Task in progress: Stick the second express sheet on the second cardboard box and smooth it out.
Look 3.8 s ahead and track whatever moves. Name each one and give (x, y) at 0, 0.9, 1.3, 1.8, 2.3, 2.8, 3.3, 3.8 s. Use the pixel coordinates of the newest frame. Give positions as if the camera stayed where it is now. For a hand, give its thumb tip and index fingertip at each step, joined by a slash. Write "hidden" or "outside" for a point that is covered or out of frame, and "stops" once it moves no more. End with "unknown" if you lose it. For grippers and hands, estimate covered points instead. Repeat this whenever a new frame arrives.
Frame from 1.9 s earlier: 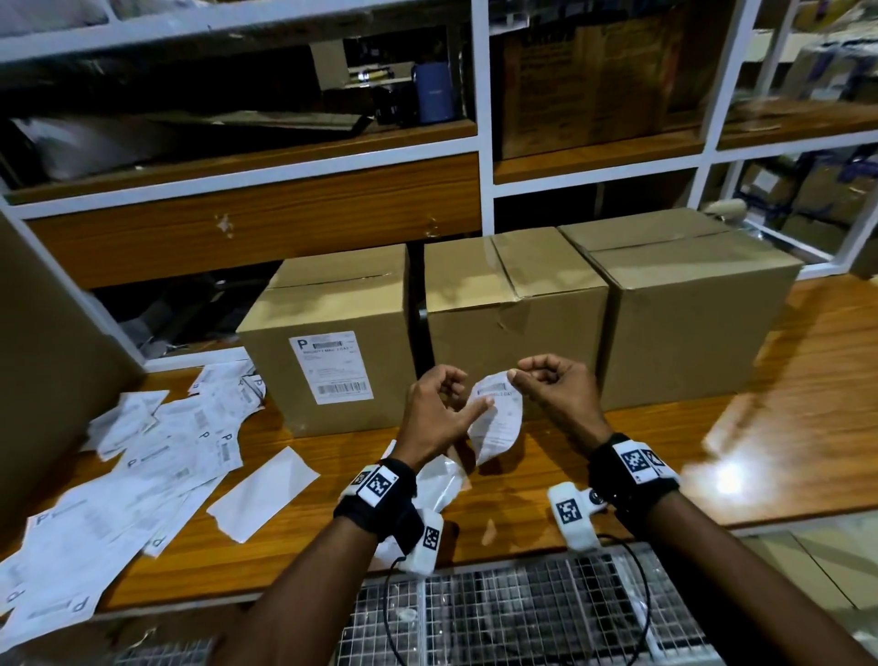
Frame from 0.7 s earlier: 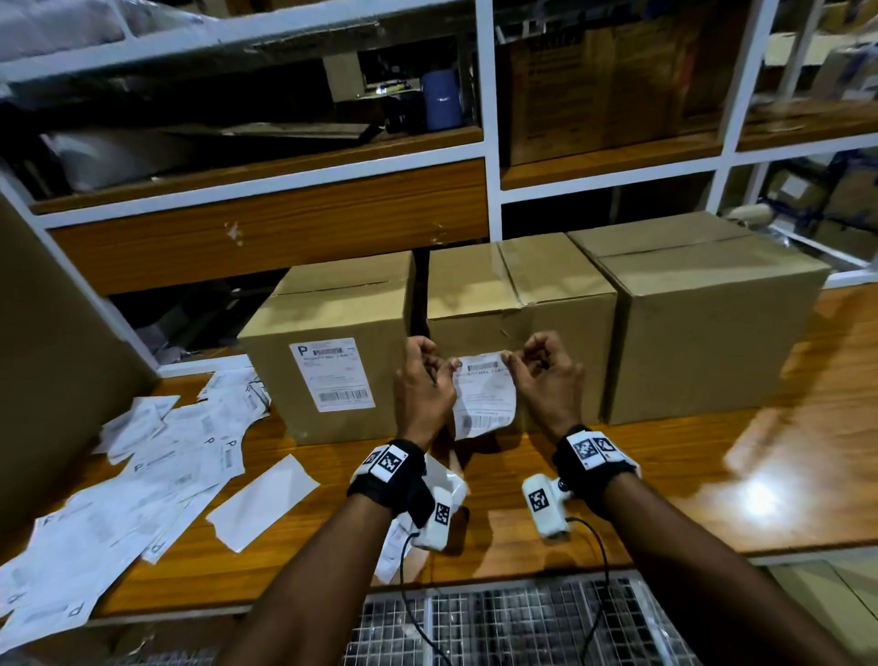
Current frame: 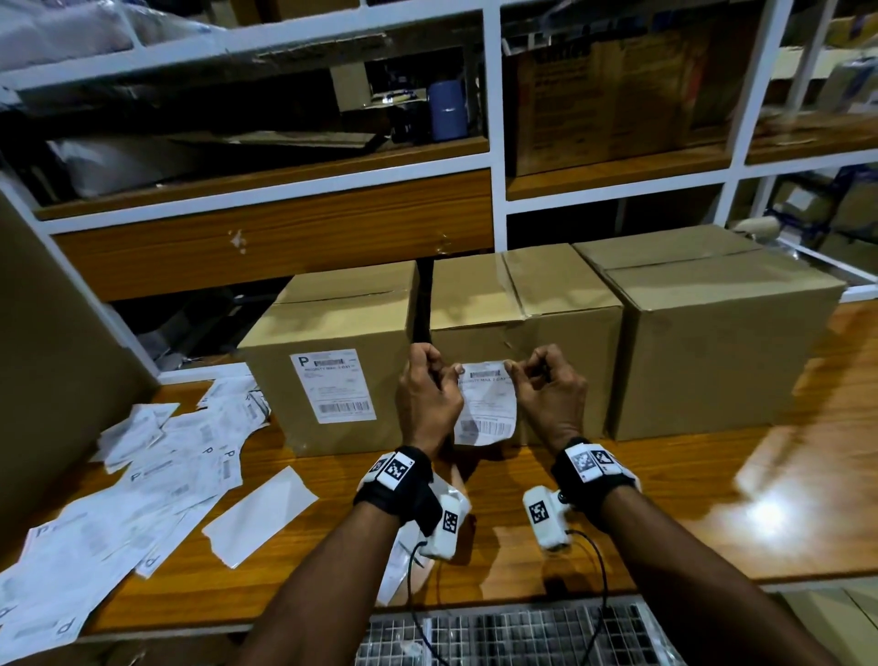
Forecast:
left hand: (454, 369)/(439, 359) (442, 359)/(432, 355) (467, 383)/(457, 307) (429, 360)/(454, 303) (446, 365)/(456, 309) (452, 364)/(454, 316) (440, 355)/(455, 321) (428, 336)/(449, 317)
right hand: (508, 365)/(529, 371) (541, 343)/(555, 347) (496, 376)/(517, 303) (495, 374)/(516, 303) (491, 347)/(519, 306) (504, 354)/(521, 305) (521, 359)/(522, 316) (562, 327)/(572, 295)

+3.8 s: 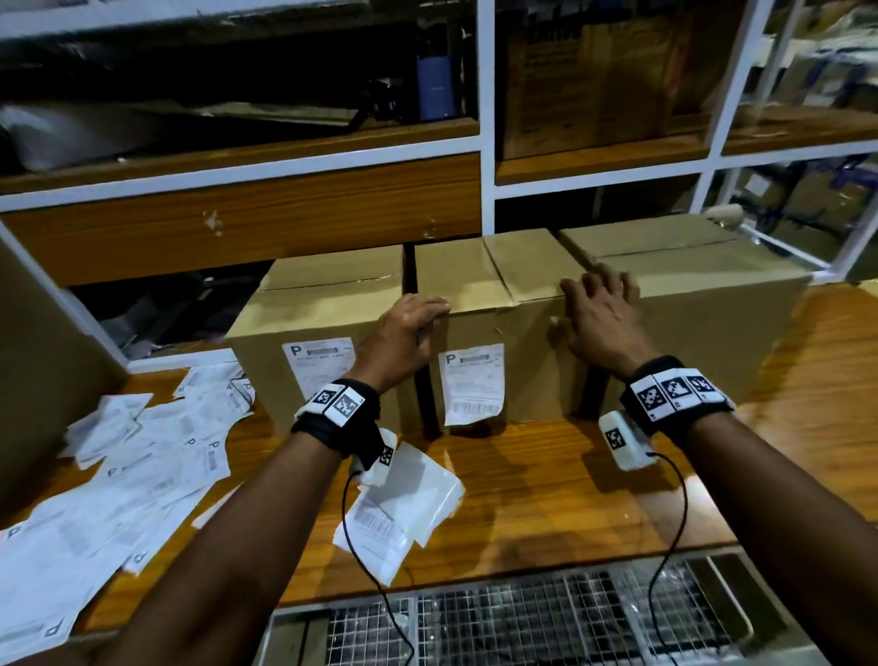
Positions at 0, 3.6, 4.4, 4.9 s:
white printed shipping label: (472, 384) (486, 425) (476, 432) (484, 424)
cardboard box with creased flaps: (505, 319) (531, 368) stops
left hand: (425, 325)/(445, 306) (435, 356)/(441, 355) (433, 356)/(442, 349) (423, 348)/(442, 341)
right hand: (554, 315)/(564, 284) (553, 498)/(514, 472) (502, 452)/(479, 402) (471, 489)/(438, 448)

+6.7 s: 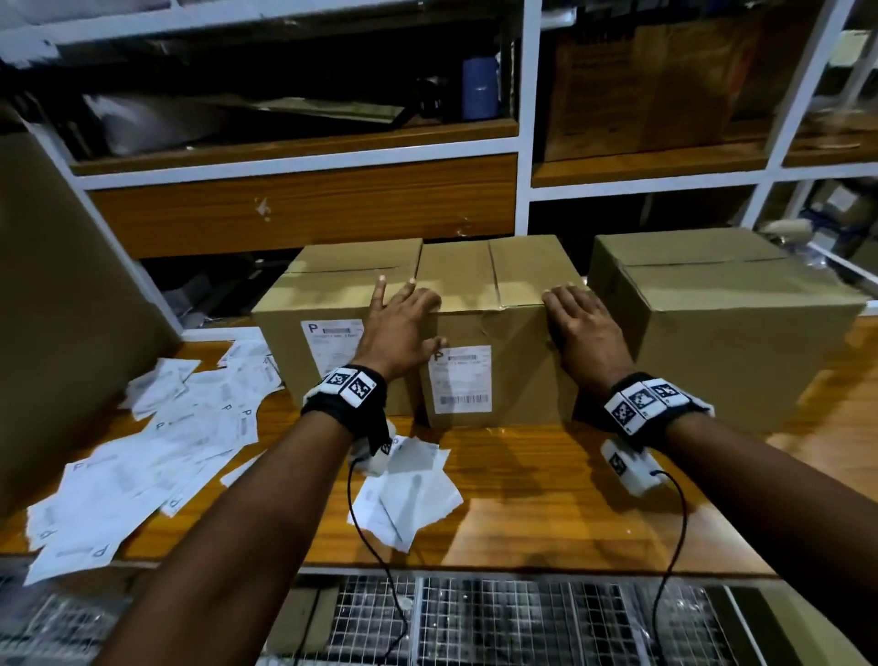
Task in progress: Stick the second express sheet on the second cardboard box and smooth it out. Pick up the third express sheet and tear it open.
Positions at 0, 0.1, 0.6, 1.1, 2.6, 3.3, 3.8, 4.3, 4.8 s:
white printed shipping label: (380, 511) (380, 511) (380, 511) (418, 486) (391, 488) (395, 448) (413, 433) (467, 457) (474, 470)
glossy white backing sheet: (418, 496) (418, 496) (418, 496) (450, 479) (477, 493) stops
blank white paper sheet: hidden hidden hidden hidden hidden (334, 504) (347, 482) (371, 430) (336, 425)
left hand: (451, 339)/(442, 302) (440, 331)/(431, 292) (313, 443)/(298, 453) (371, 480)/(345, 482) (356, 488)/(329, 479) (328, 441)/(321, 449) (348, 468)/(352, 424) (335, 418)/(355, 422) (324, 426)/(302, 406)
right hand: (551, 334)/(548, 286) (546, 332)/(549, 287) (410, 487)/(450, 456) (455, 487)/(466, 489) (382, 459)/(408, 450) (386, 415)/(402, 399) (412, 414)/(405, 416) (431, 421)/(410, 420) (441, 423)/(439, 417)

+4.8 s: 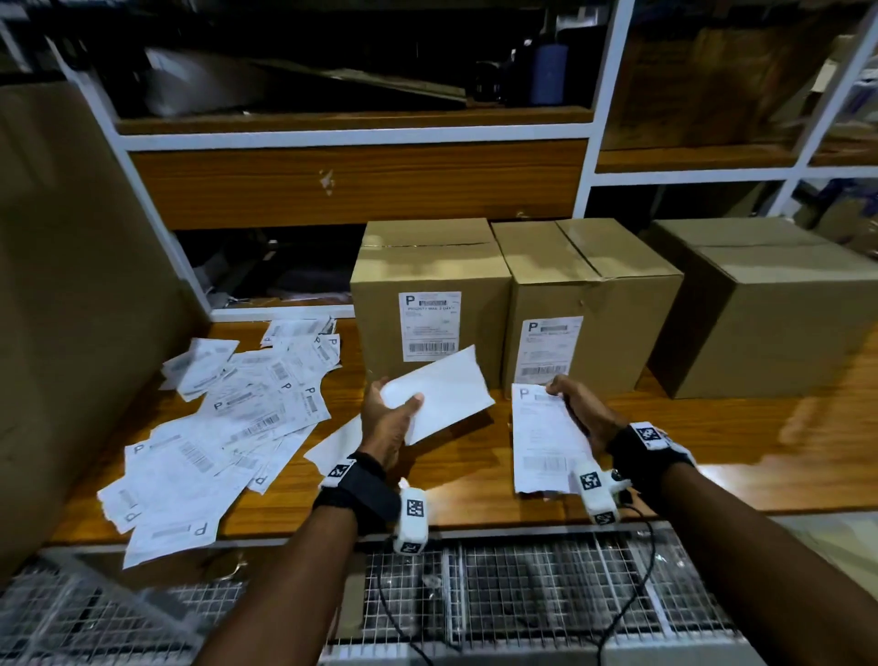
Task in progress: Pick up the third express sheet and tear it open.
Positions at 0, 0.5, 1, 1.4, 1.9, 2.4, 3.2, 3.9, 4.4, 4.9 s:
white printed shipping label: (549, 438) (553, 416) (653, 390) (701, 379) (725, 390) (728, 402) (721, 401) (722, 423) (706, 425) (623, 368)
blank white paper sheet: (438, 394) (440, 442) stops
left hand: (423, 395)/(389, 379) (468, 379)/(467, 373) (608, 396)/(606, 399) (660, 374)/(660, 382) (682, 345)/(683, 350) (699, 343)/(696, 352) (707, 342)/(709, 352) (712, 356)/(714, 360) (713, 353)/(714, 356) (574, 331)/(577, 337)
right hand: (546, 388)/(533, 385) (575, 378)/(572, 383) (675, 344)/(669, 326) (721, 358)/(704, 352) (758, 348)/(744, 342) (738, 348)/(731, 342) (735, 352)/(731, 351) (735, 355)/(722, 371) (717, 352)/(725, 375) (677, 373)/(665, 380)

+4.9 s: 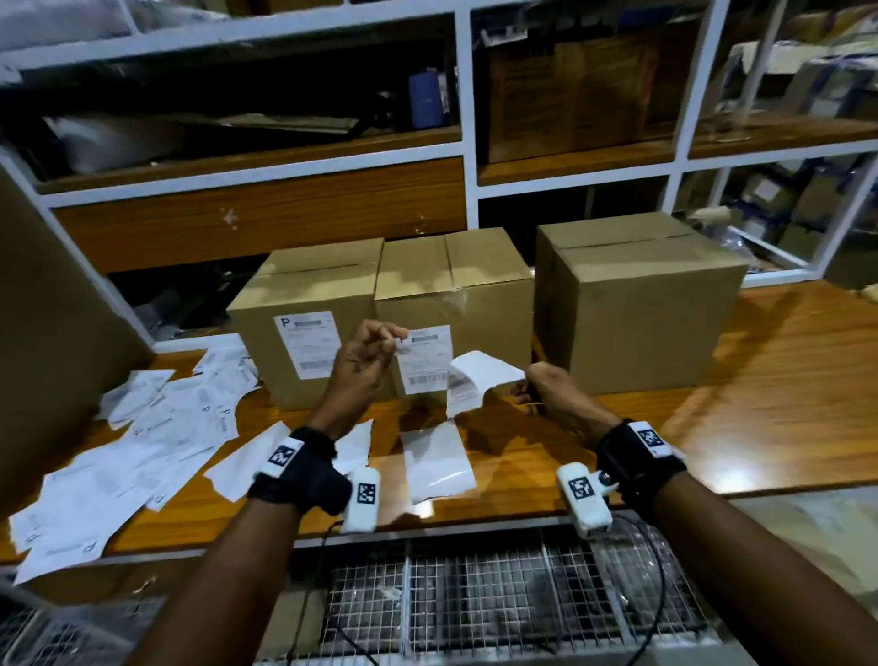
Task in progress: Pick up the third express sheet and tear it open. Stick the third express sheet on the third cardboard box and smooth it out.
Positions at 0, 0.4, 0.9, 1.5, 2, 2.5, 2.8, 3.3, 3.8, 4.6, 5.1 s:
plain brown cardboard box: (637, 299) (637, 299) (637, 299) (637, 299) (637, 299) (637, 299) (637, 299) (637, 299) (637, 299) (637, 299) (625, 286)
white printed shipping label: (442, 373) (306, 386) (378, 397) (481, 391) (590, 360) (658, 359) (672, 364) (666, 340) (661, 339) (649, 330) (649, 322)
glossy white backing sheet: (486, 372) (458, 451) (463, 479) stops
left hand: (391, 342)/(393, 348) (268, 362)/(269, 368) (344, 349)/(345, 350) (448, 359)/(446, 317) (553, 319)/(555, 325) (632, 317)/(632, 322) (639, 318)/(629, 309) (647, 298)/(644, 305) (645, 297)/(632, 296) (632, 299)/(625, 298) (628, 293)/(617, 278)
right hand: (524, 374)/(512, 382) (497, 420)/(498, 434) (507, 382)/(504, 388) (483, 361)/(489, 364) (614, 341)/(616, 327) (679, 320)/(680, 316) (690, 314)/(691, 309) (695, 298)/(695, 303) (686, 292)/(690, 297) (676, 294)/(684, 303) (691, 279)/(745, 272)

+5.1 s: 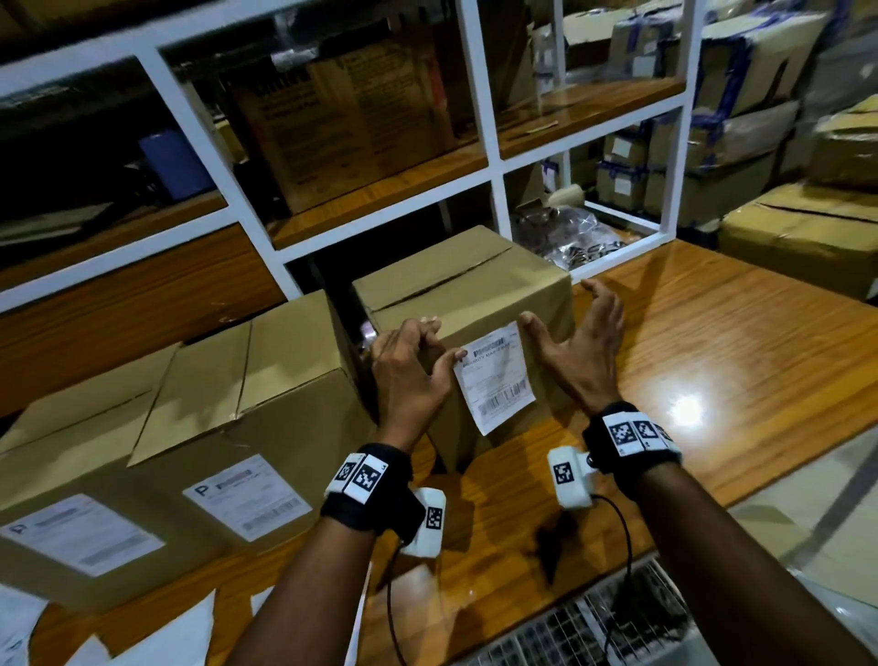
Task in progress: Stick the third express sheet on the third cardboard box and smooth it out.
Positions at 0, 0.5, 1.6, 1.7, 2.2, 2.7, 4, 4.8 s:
plain brown cardboard box: (466, 330) (489, 349) (480, 395) (481, 395) (485, 392) (499, 401) (505, 396) (506, 391)
white printed shipping label: (494, 378) (490, 411) (454, 487) (455, 486) (458, 483) (454, 483) (481, 448) (477, 448)
left hand: (458, 351)/(435, 342) (440, 370)/(424, 334) (440, 457)/(390, 412) (437, 444)/(390, 413) (408, 434)/(387, 401) (380, 415)/(395, 385) (351, 429)/(380, 390) (354, 426)/(375, 389)
right hand: (521, 316)/(580, 286) (505, 365)/(590, 296) (503, 426)/(595, 377) (506, 425)/(597, 378) (494, 438)/(596, 377) (523, 456)/(601, 397) (540, 578)/(496, 511) (467, 547)/(427, 485)

